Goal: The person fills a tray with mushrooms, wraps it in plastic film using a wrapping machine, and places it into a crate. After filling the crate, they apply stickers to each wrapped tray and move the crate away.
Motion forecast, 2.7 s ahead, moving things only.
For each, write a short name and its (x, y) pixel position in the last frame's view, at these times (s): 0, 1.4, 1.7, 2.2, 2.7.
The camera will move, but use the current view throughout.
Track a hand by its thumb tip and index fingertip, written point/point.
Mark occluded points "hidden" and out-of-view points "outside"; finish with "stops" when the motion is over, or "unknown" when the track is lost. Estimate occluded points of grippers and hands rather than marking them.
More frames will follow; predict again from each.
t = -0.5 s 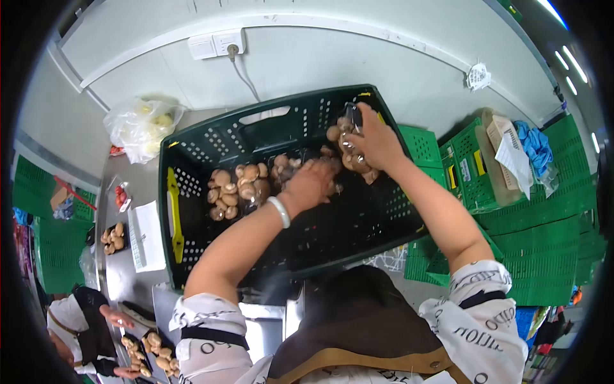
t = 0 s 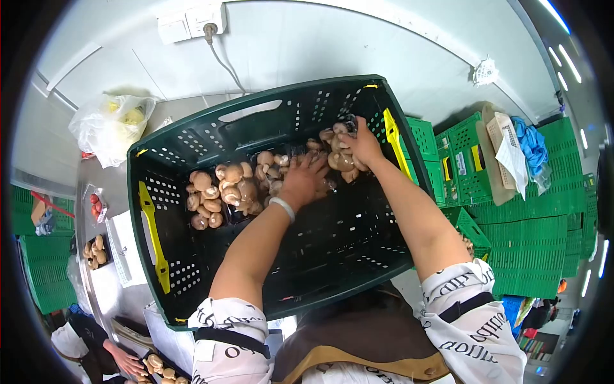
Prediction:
film-wrapped mushroom tray: (343, 152) (330, 175) stops
unwrapped black tray of mushrooms: (165, 371) (165, 371) (165, 371) (168, 372) (193, 379)
left hand: (324, 193)/(328, 167) (155, 381)/(144, 366) outside (171, 382)/outside outside
right hand: (339, 137)/(357, 114) (304, 158)/(304, 149) (219, 355)/(212, 347) (162, 375)/(147, 364) (192, 377)/(177, 365)

